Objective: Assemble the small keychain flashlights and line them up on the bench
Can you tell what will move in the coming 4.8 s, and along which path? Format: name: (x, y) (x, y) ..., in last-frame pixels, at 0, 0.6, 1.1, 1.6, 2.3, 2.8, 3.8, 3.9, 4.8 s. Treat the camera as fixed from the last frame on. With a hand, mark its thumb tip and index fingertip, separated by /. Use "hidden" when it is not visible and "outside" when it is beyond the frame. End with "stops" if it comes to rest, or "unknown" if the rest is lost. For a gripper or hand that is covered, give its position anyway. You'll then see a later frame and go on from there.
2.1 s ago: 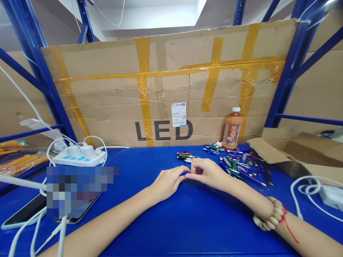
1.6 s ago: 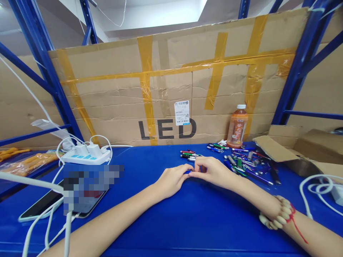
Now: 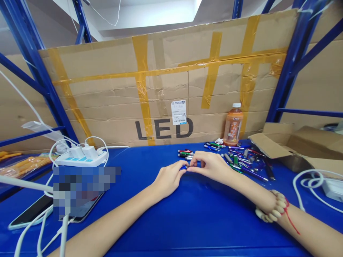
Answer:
left hand: (185, 169)/(189, 167) (184, 169)/(188, 168) (185, 173)/(184, 175) (186, 171)/(185, 173) (184, 168)/(189, 166) (182, 165)/(185, 171) (185, 172)/(190, 172) (185, 173)/(189, 172) (185, 172)/(186, 172)
right hand: (188, 169)/(191, 166) (187, 168)/(189, 167) (188, 172)/(193, 173) (188, 173)/(194, 173) (185, 166)/(192, 171) (190, 164)/(184, 161) (191, 169)/(190, 173) (191, 170)/(190, 174) (188, 171)/(195, 173)

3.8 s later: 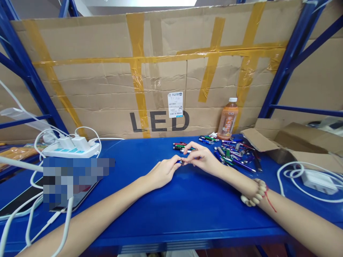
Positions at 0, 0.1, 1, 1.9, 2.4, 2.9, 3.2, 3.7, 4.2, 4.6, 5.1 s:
blue mini flashlight: (178, 162) (179, 162) (179, 161) (179, 160) (178, 160) (176, 157) (174, 156) (172, 159) (168, 158) stops
blue carabiner clip: hidden hidden hidden hidden hidden hidden hidden hidden (191, 164) (183, 162) (180, 161)
left hand: (180, 164)/(184, 163) (180, 164)/(183, 164) (179, 163)/(181, 163) (179, 162)/(182, 161) (180, 161)/(181, 159) (179, 159)/(179, 157) (177, 157)/(177, 155) (175, 159)/(176, 158) (178, 153)/(173, 163) (178, 154)/(177, 157) (176, 153)/(177, 152)
right hand: (186, 161)/(184, 165) (186, 162)/(185, 166) (182, 163)/(189, 165) (183, 162)/(188, 162) (182, 162)/(186, 161) (194, 162)/(196, 153) (209, 155)/(212, 150) (215, 159)/(214, 158) (198, 167)/(196, 167) (189, 164)/(182, 163) (182, 160)/(180, 163)

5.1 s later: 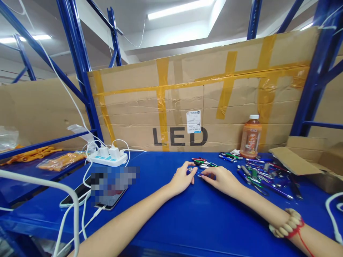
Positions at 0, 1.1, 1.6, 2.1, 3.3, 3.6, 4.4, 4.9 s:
blue carabiner clip: (200, 176) (200, 178) (199, 177) (201, 165) (197, 166) (197, 165) (202, 165) (208, 165)
left hand: (197, 168)/(197, 166) (200, 171)/(194, 184) (199, 171)/(195, 182) (202, 173)/(198, 173) (201, 171)/(201, 178) (200, 169)/(200, 175) (197, 173)/(196, 167) (193, 173)/(194, 170)
right hand: (203, 175)/(201, 178) (202, 182)/(201, 183) (200, 178)/(201, 184) (205, 166)/(199, 165) (200, 170)/(193, 167) (200, 169)/(193, 165) (206, 164)/(200, 162) (212, 161)/(209, 166)

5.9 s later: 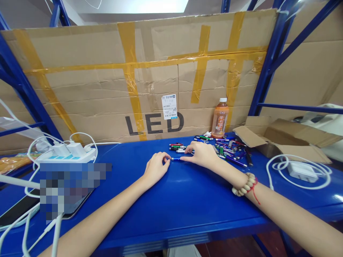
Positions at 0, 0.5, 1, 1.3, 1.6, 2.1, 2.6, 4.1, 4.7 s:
blue mini flashlight: (174, 159) (182, 153) (180, 154) (177, 153) (175, 151) stops
left hand: (168, 160)/(171, 160) (168, 161)/(171, 161) (167, 161)/(171, 161) (168, 161)/(171, 161) (167, 161)/(172, 161) (167, 161)/(171, 162) (167, 162)/(171, 163) (174, 155)/(171, 162) (173, 156)/(169, 164)
right hand: (182, 157)/(187, 155) (187, 155)/(188, 149) (185, 155)/(183, 152) (185, 155)/(180, 154) (183, 155)/(178, 153) (214, 147)/(213, 148) (213, 146)/(216, 142) (180, 156)/(175, 155) (200, 149)/(203, 142)

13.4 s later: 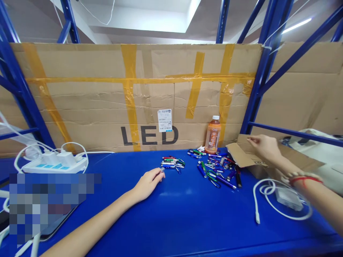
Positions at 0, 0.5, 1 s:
small metal key rings: (248, 139) (166, 177) (172, 179)
left hand: (164, 173)/(164, 180) (160, 169)/(161, 173) (165, 175)/(166, 174)
right hand: (246, 139)/(246, 140) (167, 177)/(164, 179) (171, 172)/(167, 170)

